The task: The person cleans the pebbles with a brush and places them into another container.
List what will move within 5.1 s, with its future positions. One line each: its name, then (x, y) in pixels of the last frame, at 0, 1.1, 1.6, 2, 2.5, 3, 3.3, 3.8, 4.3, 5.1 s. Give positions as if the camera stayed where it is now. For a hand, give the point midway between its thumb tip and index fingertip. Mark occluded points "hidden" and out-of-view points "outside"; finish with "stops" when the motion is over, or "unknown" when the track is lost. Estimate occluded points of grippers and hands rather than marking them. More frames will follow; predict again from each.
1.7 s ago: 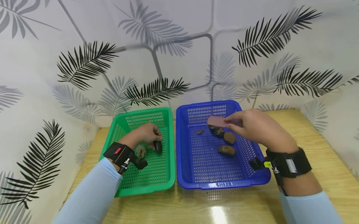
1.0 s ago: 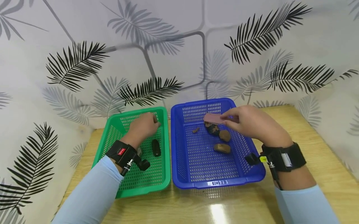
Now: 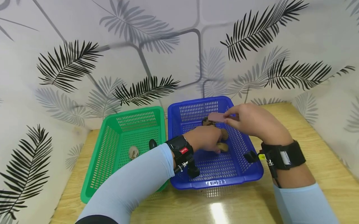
pink brush: (218, 117) (217, 108) (212, 104) (211, 101) (205, 106) (206, 103) (206, 103) (208, 108) (207, 106) (203, 108)
yellow-brown pebble: (222, 147) (214, 134) (197, 117) (198, 117) (195, 114) (193, 110) (189, 108) (186, 106) (191, 110) (186, 108)
left hand: (217, 146) (214, 136) (204, 117) (199, 112) (193, 106) (191, 106) (188, 103) (186, 103) (193, 108) (193, 111)
right hand: (222, 120) (221, 112) (218, 108) (217, 106) (212, 110) (213, 109) (213, 108) (216, 114) (216, 110) (214, 114)

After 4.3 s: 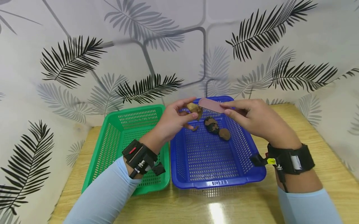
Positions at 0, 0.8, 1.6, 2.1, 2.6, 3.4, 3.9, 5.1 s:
pink brush: (211, 106) (207, 108) (216, 111) (204, 112) (206, 112) (210, 111) (216, 107) (211, 111)
yellow-brown pebble: (194, 110) (190, 108) (191, 112) (194, 116) (193, 115) (192, 112) (195, 114) (197, 116)
left hand: (196, 107) (196, 110) (194, 116) (199, 120) (197, 117) (196, 114) (197, 115) (197, 118)
right hand: (220, 110) (217, 113) (225, 113) (215, 116) (217, 116) (221, 115) (226, 111) (221, 114)

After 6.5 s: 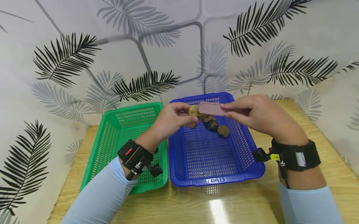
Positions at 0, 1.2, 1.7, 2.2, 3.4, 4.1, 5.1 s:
left hand: (197, 116) (194, 114) (193, 110) (196, 113) (195, 109) (189, 103) (190, 106)

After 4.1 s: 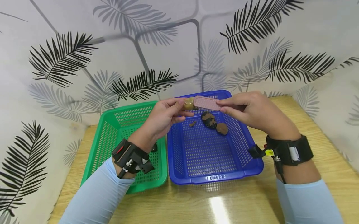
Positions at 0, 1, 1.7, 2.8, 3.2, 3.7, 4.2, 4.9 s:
pink brush: (207, 103) (211, 112) (200, 108) (198, 112) (206, 109) (206, 109) (198, 111) (208, 108)
yellow-brown pebble: (188, 104) (189, 108) (185, 109) (189, 117) (190, 116) (191, 117) (182, 110) (167, 120)
left hand: (187, 101) (188, 104) (191, 106) (194, 118) (193, 118) (194, 117) (187, 106) (169, 115)
right hand: (218, 108) (220, 115) (213, 112) (210, 115) (215, 113) (216, 112) (212, 115) (218, 112)

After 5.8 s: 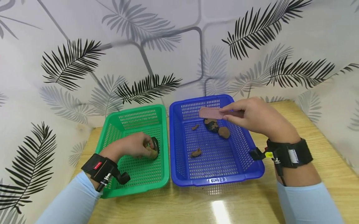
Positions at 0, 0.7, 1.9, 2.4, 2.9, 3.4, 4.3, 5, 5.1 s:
pink brush: (211, 113) (211, 112) (224, 109) (225, 109) (225, 109) (225, 110) (225, 110) (219, 107) (216, 106)
dark pebble with mud patches: (211, 125) (211, 125) (212, 125) (214, 127) (214, 127) (210, 129) (206, 127) (195, 121) (196, 124)
left hand: (156, 149) (151, 153) (209, 124) (213, 126) (212, 125) (205, 126) (206, 130) (200, 122) (200, 124)
right hand: (221, 116) (219, 115) (229, 113) (230, 112) (231, 113) (231, 113) (230, 113) (227, 111) (225, 110)

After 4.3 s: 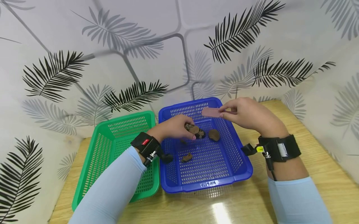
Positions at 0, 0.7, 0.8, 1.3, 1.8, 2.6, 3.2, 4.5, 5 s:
pink brush: (212, 113) (206, 110) (203, 109) (187, 113) (185, 113) (184, 115) (191, 121) (188, 118) (194, 119)
dark pebble with mud patches: (195, 130) (183, 125) (184, 128) (183, 126) (178, 123) (171, 123) (172, 125) (169, 124) (166, 123)
left hand: (195, 133) (188, 126) (188, 128) (189, 126) (182, 117) (175, 116) (177, 118) (175, 120) (173, 118)
right hand: (218, 115) (214, 113) (212, 112) (198, 115) (196, 117) (195, 119) (202, 124) (199, 122) (204, 122)

